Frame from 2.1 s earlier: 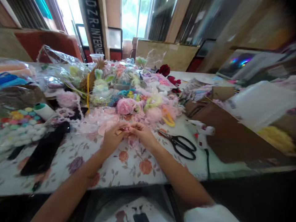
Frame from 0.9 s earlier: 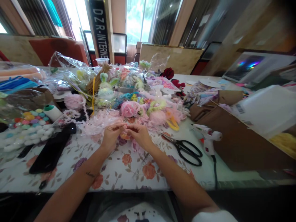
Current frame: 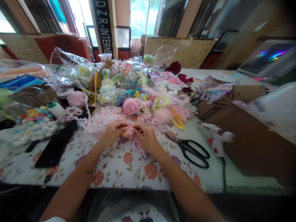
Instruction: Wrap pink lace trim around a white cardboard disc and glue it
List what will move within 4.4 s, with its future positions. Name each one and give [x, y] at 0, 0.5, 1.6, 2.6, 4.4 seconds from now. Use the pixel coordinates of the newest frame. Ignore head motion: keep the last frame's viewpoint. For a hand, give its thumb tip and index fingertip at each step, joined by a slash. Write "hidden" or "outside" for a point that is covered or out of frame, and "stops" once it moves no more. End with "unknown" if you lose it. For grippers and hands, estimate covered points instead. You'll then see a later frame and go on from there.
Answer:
doll head with pink yarn hair: [129, 132] [132, 129] [136, 126] stops
left hand: [129, 128]/[129, 126] [119, 123]/[120, 123] [130, 134]/[130, 135] [132, 133]/[134, 133] unknown
right hand: [132, 129]/[131, 128] [138, 131]/[131, 129] [136, 136]/[134, 136] [138, 135]/[136, 137] [134, 137]/[134, 138]

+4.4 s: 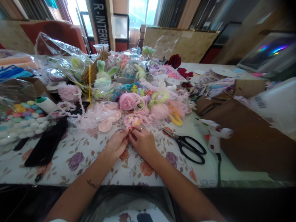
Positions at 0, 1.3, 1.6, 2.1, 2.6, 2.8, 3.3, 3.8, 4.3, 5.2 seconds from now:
right hand: [131, 133]/[131, 134] [133, 130]/[131, 132] [132, 130]/[131, 133] [133, 129]/[130, 131] [134, 130]/[131, 132] [134, 131]/[132, 132] [135, 130]/[129, 125] [133, 130]/[131, 129] [133, 130]/[133, 130] [133, 129]/[132, 127]

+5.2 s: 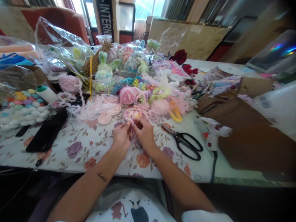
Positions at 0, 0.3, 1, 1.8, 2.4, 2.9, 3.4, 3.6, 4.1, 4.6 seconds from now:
doll head with pink yarn hair: [133, 114] [133, 114] [133, 114] [133, 114] [133, 114] [132, 116] [127, 119] [127, 119] [129, 117] [130, 118]
left hand: [130, 122]/[130, 122] [130, 123]/[129, 122] [131, 122]/[131, 123] [133, 121]/[131, 123] [133, 122]/[131, 123] [128, 122]/[128, 121] [118, 121]/[115, 121] [119, 122]/[118, 122] [128, 116]/[130, 111] [128, 114]/[128, 110]
right hand: [132, 123]/[131, 121] [133, 123]/[131, 121] [134, 124]/[132, 124] [134, 124]/[134, 119] [134, 125]/[131, 121] [141, 119]/[140, 116] [140, 120]/[139, 112] [136, 123]/[137, 112] [130, 127]/[128, 128] [135, 123]/[134, 124]

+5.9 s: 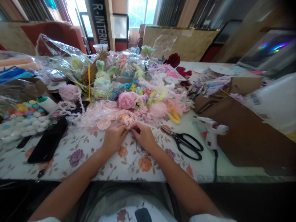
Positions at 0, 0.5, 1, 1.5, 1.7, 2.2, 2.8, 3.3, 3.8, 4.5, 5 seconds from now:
left hand: [127, 130]/[127, 131] [124, 129]/[127, 128] [126, 129]/[127, 127] [123, 130]/[128, 129] [128, 130]/[128, 129] [125, 127]/[126, 127] [127, 130]/[128, 130] [125, 130]/[125, 130] [126, 129]/[125, 129] [123, 126]/[124, 127] [125, 130]/[126, 131]
right hand: [133, 130]/[130, 129] [152, 116]/[151, 118] [146, 120]/[145, 119] [151, 114]/[152, 114] [162, 109]/[164, 110] [128, 128]/[130, 129] [127, 128]/[130, 129] [124, 132]/[124, 132] [125, 131]/[125, 131] [124, 131]/[129, 135] [125, 131]/[128, 134]

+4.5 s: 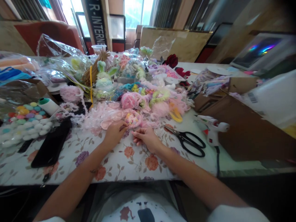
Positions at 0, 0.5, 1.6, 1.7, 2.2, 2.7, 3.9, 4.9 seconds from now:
left hand: [127, 127]/[129, 127] [129, 130]/[130, 132] [131, 127]/[129, 126] [131, 127]/[129, 125] [130, 126]/[130, 124] [130, 125]/[130, 124] [127, 124]/[125, 121] [125, 122]/[126, 122]
right hand: [130, 132]/[135, 135] [129, 131]/[133, 134] [132, 129]/[134, 131] [132, 129]/[134, 131] [129, 126]/[131, 128] [131, 126]/[132, 127] [129, 124]/[130, 126] [125, 121]/[127, 123]

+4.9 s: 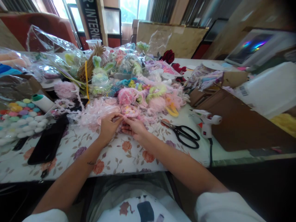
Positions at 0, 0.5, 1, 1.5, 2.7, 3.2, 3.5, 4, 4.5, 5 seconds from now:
doll head with pink yarn hair: [131, 112] [134, 116] [136, 108] [126, 117] [125, 114] [125, 115] [125, 114] [124, 114] [113, 108] [128, 117]
left hand: [123, 117]/[123, 117] [130, 128]/[133, 125] [109, 110]/[110, 110] [126, 120]/[126, 112] [124, 116]/[121, 110] [125, 116]/[121, 112] [125, 117]/[121, 111] [124, 116]/[120, 111] [113, 109]/[113, 108] [128, 121]/[124, 115]
right hand: [123, 116]/[124, 118] [133, 114]/[132, 117] [140, 112]/[140, 115] [132, 118]/[129, 117] [134, 115]/[137, 119] [134, 116]/[137, 118] [133, 117]/[134, 118] [132, 118]/[138, 124] [132, 124]/[134, 127] [132, 118]/[132, 119]

